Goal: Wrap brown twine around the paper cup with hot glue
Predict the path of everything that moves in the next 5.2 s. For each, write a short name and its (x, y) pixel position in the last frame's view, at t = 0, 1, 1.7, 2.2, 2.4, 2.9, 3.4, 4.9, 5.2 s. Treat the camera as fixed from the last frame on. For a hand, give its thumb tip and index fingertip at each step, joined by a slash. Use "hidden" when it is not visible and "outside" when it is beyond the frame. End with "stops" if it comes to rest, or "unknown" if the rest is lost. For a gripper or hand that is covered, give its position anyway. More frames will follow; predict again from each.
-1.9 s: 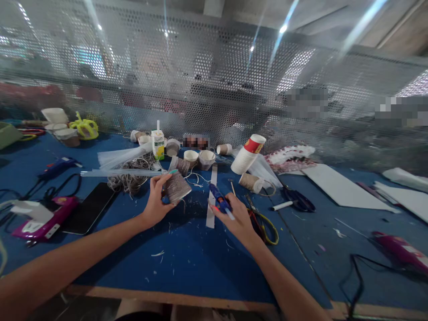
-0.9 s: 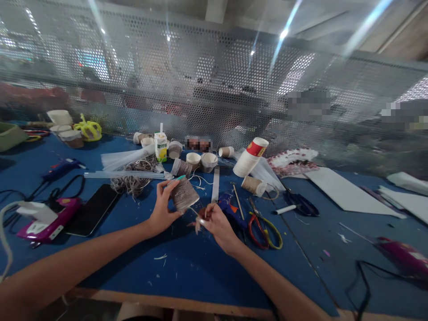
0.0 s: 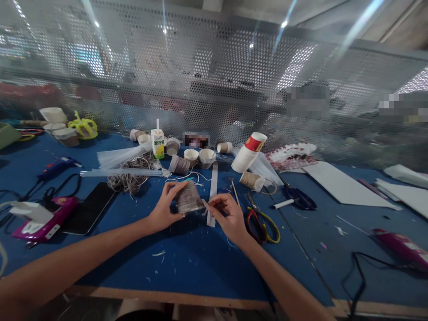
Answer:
twine-wrapped paper cup: (189, 199) (191, 202) (189, 209) (187, 197) (186, 196) (185, 194) (181, 191) stops
left hand: (183, 210)/(187, 182) (183, 214)/(192, 187) (188, 213)/(193, 189) (186, 206)/(182, 178) (186, 206)/(180, 177) (187, 206)/(179, 177) (185, 204)/(174, 177) (182, 202)/(169, 176) (183, 201)/(168, 176)

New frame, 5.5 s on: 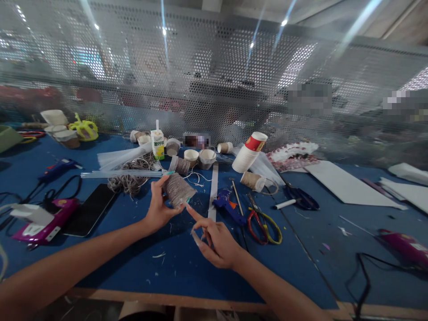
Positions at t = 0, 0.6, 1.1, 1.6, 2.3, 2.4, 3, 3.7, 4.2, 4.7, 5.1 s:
twine-wrapped paper cup: (179, 191) (180, 192) (181, 193) (180, 192) (191, 204) (193, 208) (194, 209) (194, 203) (182, 189) (181, 188) (189, 192)
left hand: (183, 204)/(169, 178) (185, 206)/(170, 178) (186, 206)/(170, 178) (185, 204)/(168, 178) (190, 223)/(183, 184) (190, 229)/(188, 187) (186, 220)/(189, 187) (189, 217)/(187, 184) (183, 202)/(171, 176) (184, 204)/(170, 177) (189, 218)/(175, 176)
right hand: (198, 239)/(195, 232) (201, 229)/(197, 220) (204, 231)/(200, 221) (204, 221)/(202, 216) (200, 218)/(215, 208) (199, 221)/(215, 210) (199, 224)/(209, 209) (203, 213)/(213, 209) (203, 234)/(204, 232) stops

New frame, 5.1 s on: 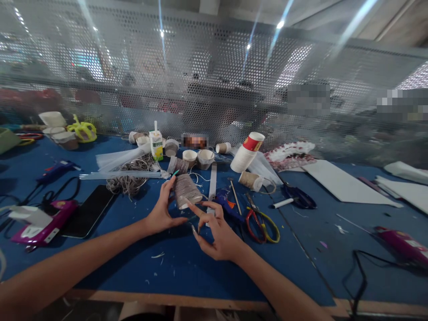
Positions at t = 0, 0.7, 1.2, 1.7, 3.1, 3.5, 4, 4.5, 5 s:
twine-wrapped paper cup: (187, 192) (181, 201) stops
left hand: (188, 218)/(174, 176) (179, 215)/(179, 173) (173, 186)/(166, 186) (173, 184)/(168, 180) (172, 186)/(165, 185) (160, 170)/(154, 169) (164, 173)/(161, 171) (155, 171)/(158, 180) (162, 176)/(167, 175)
right hand: (200, 233)/(200, 231) (220, 203)/(228, 200) (217, 200)/(222, 196) (218, 199)/(221, 196) (216, 199)/(219, 197) (210, 204)/(211, 193) (222, 191)/(226, 194) (226, 190)/(224, 194) (228, 188)/(230, 191)

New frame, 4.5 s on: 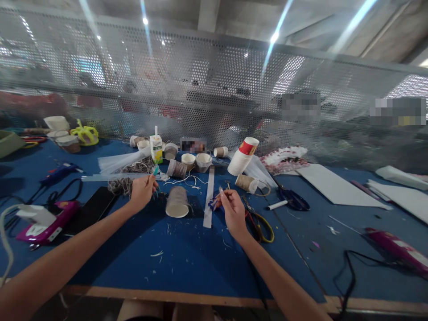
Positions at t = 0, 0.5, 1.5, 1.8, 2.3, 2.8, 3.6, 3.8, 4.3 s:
twine-wrapped paper cup: (177, 202) (177, 202) (179, 193) (189, 202) (190, 200) (186, 194) (182, 190) (182, 190) (176, 184)
left hand: (155, 173)/(158, 182) (162, 178)/(166, 177) (181, 203)/(179, 178) (186, 213)/(185, 185) (186, 213)/(184, 184) (180, 205)/(179, 181) (176, 202)/(176, 180) (176, 201)/(175, 180) (172, 195)/(168, 174)
right hand: (222, 191)/(220, 195) (224, 190)/(226, 193) (213, 201)/(230, 198) (199, 213)/(204, 191) (203, 208)/(206, 191) (206, 214)/(206, 199) (209, 216)/(204, 211) (215, 205)/(216, 200) (221, 213)/(227, 204)

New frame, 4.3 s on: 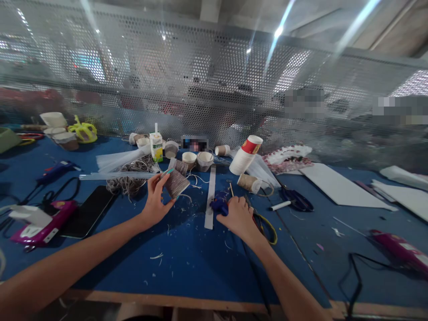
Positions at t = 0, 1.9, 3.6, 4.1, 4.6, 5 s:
blue hot glue gun: (221, 205) hidden (215, 214) (213, 215) (226, 203) (225, 201)

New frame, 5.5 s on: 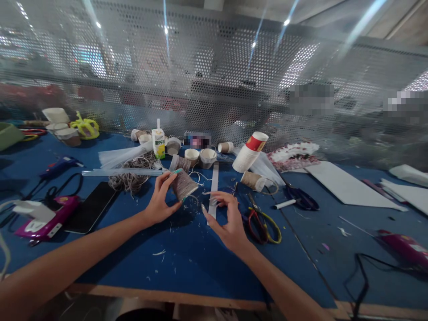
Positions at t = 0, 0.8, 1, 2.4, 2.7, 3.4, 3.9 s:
twine-wrapped paper cup: (184, 185) (193, 199) (193, 202) (191, 196) (189, 194) (186, 189) (185, 190)
left hand: (179, 199)/(176, 174) (184, 210)/(188, 184) (184, 215)/(191, 189) (185, 210)/(184, 179) (184, 206)/(182, 176) (183, 203)/(177, 175) (182, 205)/(174, 175)
right hand: (210, 210)/(213, 199) (207, 205)/(209, 216) (209, 206)/(211, 215) (202, 233)/(194, 222) (205, 229)/(198, 218) (205, 230)/(198, 223) (209, 220)/(203, 214)

